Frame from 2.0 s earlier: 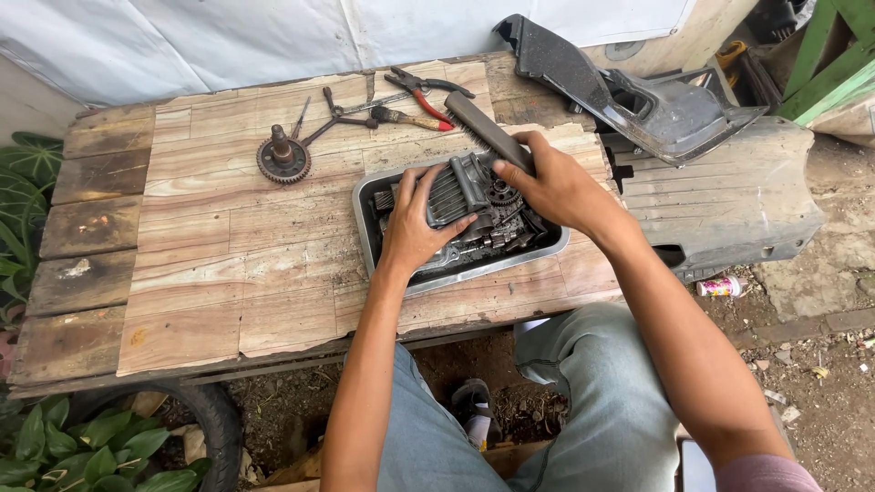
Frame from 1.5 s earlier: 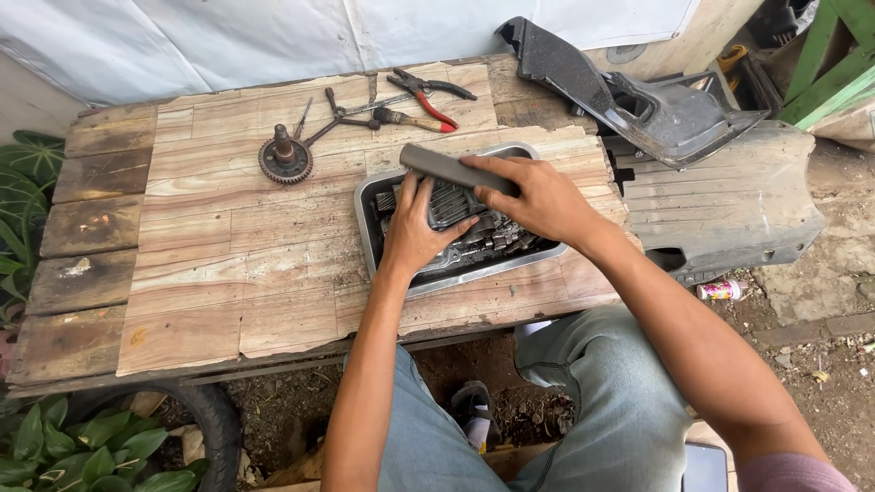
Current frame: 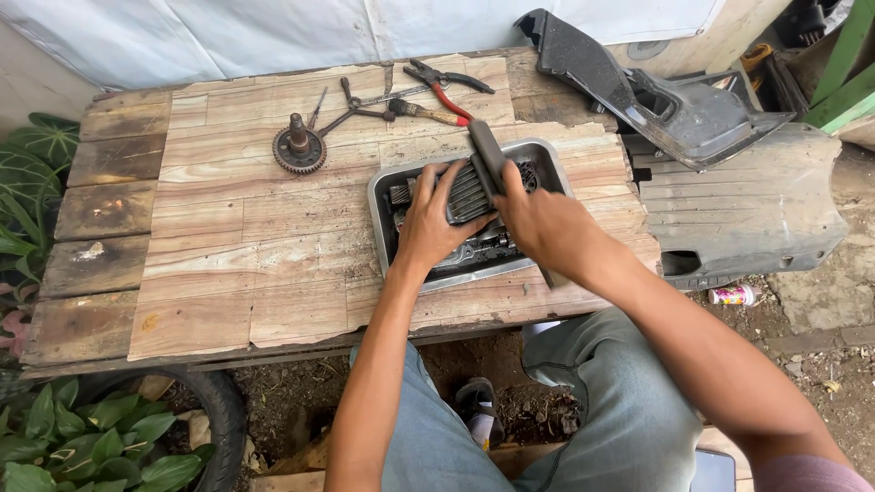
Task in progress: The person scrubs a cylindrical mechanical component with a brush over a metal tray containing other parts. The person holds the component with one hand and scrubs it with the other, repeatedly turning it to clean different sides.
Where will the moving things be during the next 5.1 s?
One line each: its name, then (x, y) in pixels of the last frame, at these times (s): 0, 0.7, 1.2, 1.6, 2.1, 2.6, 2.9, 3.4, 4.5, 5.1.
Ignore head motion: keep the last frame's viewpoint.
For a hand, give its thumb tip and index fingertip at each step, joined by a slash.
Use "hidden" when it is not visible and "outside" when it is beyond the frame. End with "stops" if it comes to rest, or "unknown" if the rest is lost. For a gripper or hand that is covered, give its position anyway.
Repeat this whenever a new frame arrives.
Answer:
flat grey scrubbing stick: (498, 167) (489, 155) (516, 150) (495, 171) (494, 170) (494, 170) (492, 177) (496, 183) (491, 184) (497, 177)
right hand: (505, 204)/(510, 170) (500, 184)/(503, 165) (535, 183)/(539, 147) (510, 170)/(519, 180) (512, 171)/(520, 181) (507, 172)/(523, 175) (506, 178)/(522, 183) (510, 181)/(521, 190) (506, 181)/(518, 187) (510, 178)/(524, 181)

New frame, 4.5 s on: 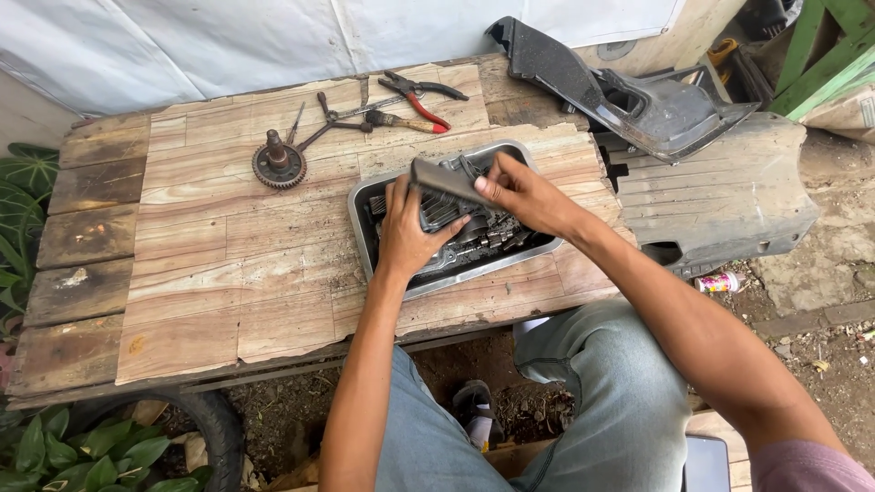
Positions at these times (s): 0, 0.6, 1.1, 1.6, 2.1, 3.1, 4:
flat grey scrubbing stick: (463, 187) (468, 180) (466, 185) (468, 183) (464, 188) (464, 185) (448, 199)
right hand: (477, 184)/(490, 189) (480, 181)/(496, 183) (477, 182)/(490, 188) (479, 180)/(490, 184) (475, 184)/(486, 188) (475, 185)/(492, 184) (461, 201)/(483, 187)

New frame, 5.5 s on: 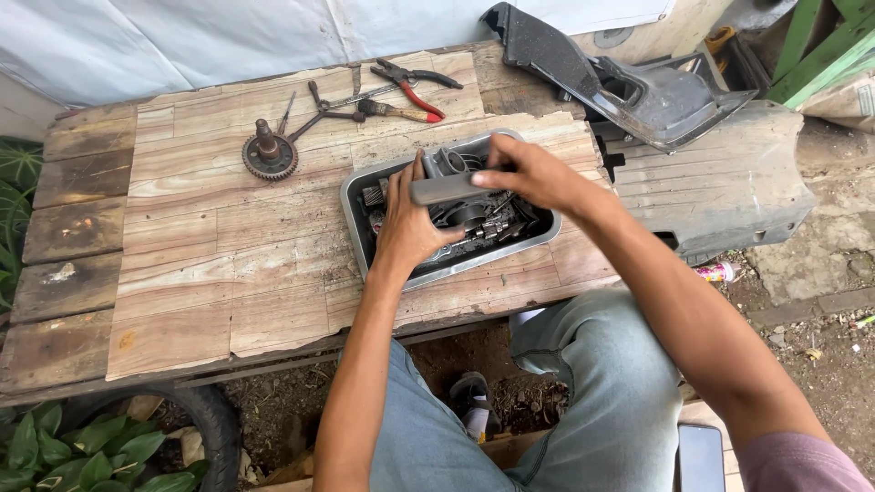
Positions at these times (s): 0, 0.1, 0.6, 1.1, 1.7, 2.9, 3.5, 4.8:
flat grey scrubbing stick: (462, 184) (441, 189) (474, 151) (454, 192) (466, 178) (475, 174) (436, 179) (479, 179)
right hand: (475, 185)/(489, 171) (455, 185)/(474, 172) (483, 165)/(491, 144) (476, 204)/(459, 177) (484, 189)/(466, 163) (489, 186)/(468, 154) (457, 188)/(436, 164) (494, 196)/(473, 165)

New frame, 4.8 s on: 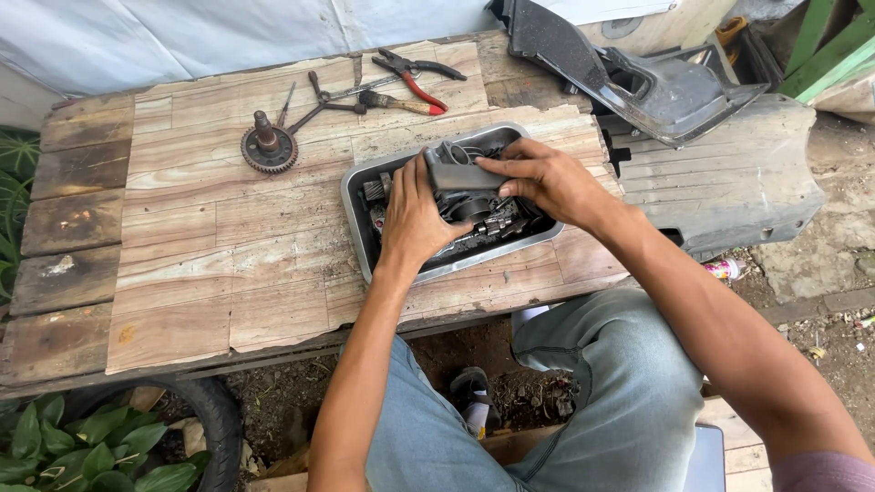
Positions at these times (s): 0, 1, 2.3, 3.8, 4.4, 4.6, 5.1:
flat grey scrubbing stick: (483, 176) (447, 192) (462, 186) (435, 179) (449, 176) (485, 176) (457, 177)
right hand: (498, 194)/(477, 162) (471, 198)/(449, 175) (483, 197)/(458, 170) (456, 189)/(435, 166) (473, 186)/(451, 161) (509, 187)/(486, 166) (478, 190)/(457, 166)

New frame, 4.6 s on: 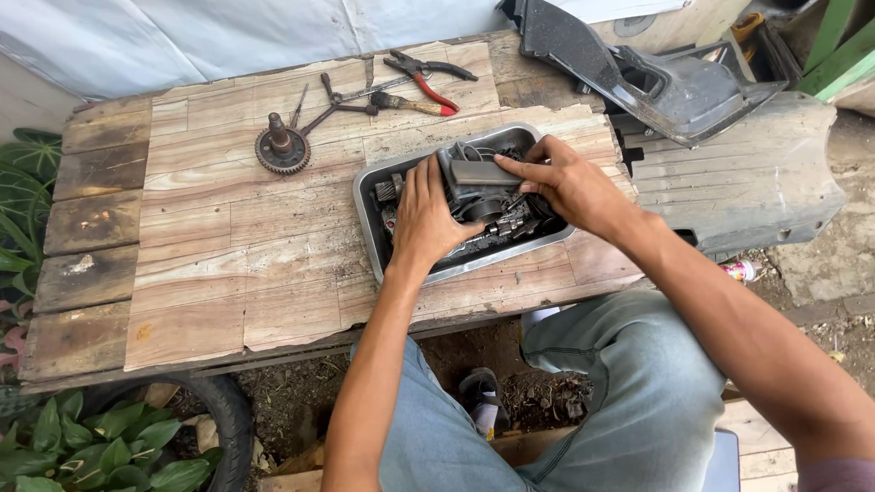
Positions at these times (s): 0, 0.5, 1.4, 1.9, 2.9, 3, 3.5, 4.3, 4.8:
flat grey scrubbing stick: (498, 174) (470, 175) (491, 170) (488, 174) (492, 137) (491, 143) (459, 176) (471, 172) (485, 187)
right hand: (521, 185)/(498, 164) (491, 187)/(470, 164) (512, 183)/(490, 158) (508, 186)/(486, 161) (509, 158)/(495, 120) (509, 161)/(495, 127) (475, 192)/(462, 160) (490, 193)/(473, 163) (504, 204)/(484, 173)

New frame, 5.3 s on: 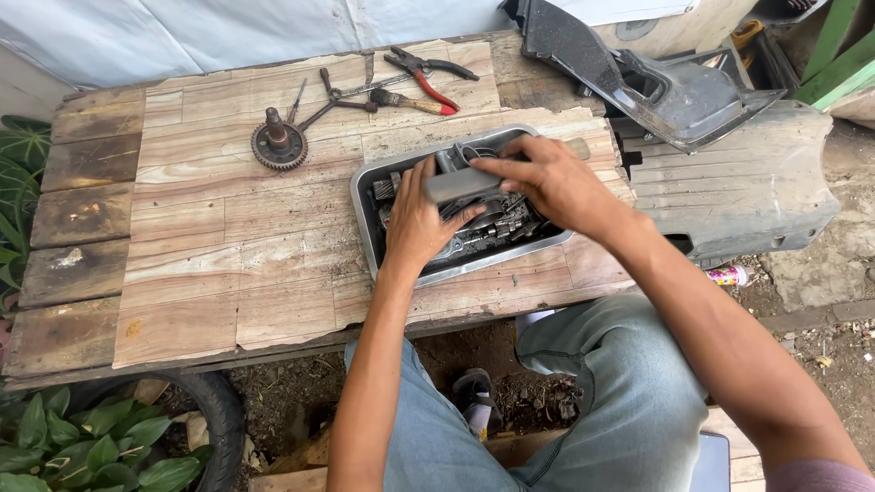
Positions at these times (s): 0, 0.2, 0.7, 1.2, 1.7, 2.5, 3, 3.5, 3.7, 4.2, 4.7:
left hand: (482, 204)/(439, 157) (485, 208)/(440, 156) (484, 206)/(439, 158) (482, 206)/(438, 157) (484, 205)/(439, 157) (484, 205)/(438, 159) (480, 207)/(436, 167) (481, 209)/(446, 169) (479, 210)/(448, 180) (484, 212)/(447, 177) (486, 216)/(445, 171)
right hand: (502, 183)/(479, 164) (509, 187)/(485, 162) (497, 189)/(474, 162) (502, 189)/(479, 163) (502, 185)/(477, 160) (507, 177)/(483, 158) (497, 182)/(471, 169) (512, 178)/(487, 162) (502, 175)/(477, 163) (501, 180)/(477, 164) (499, 189)/(463, 177)

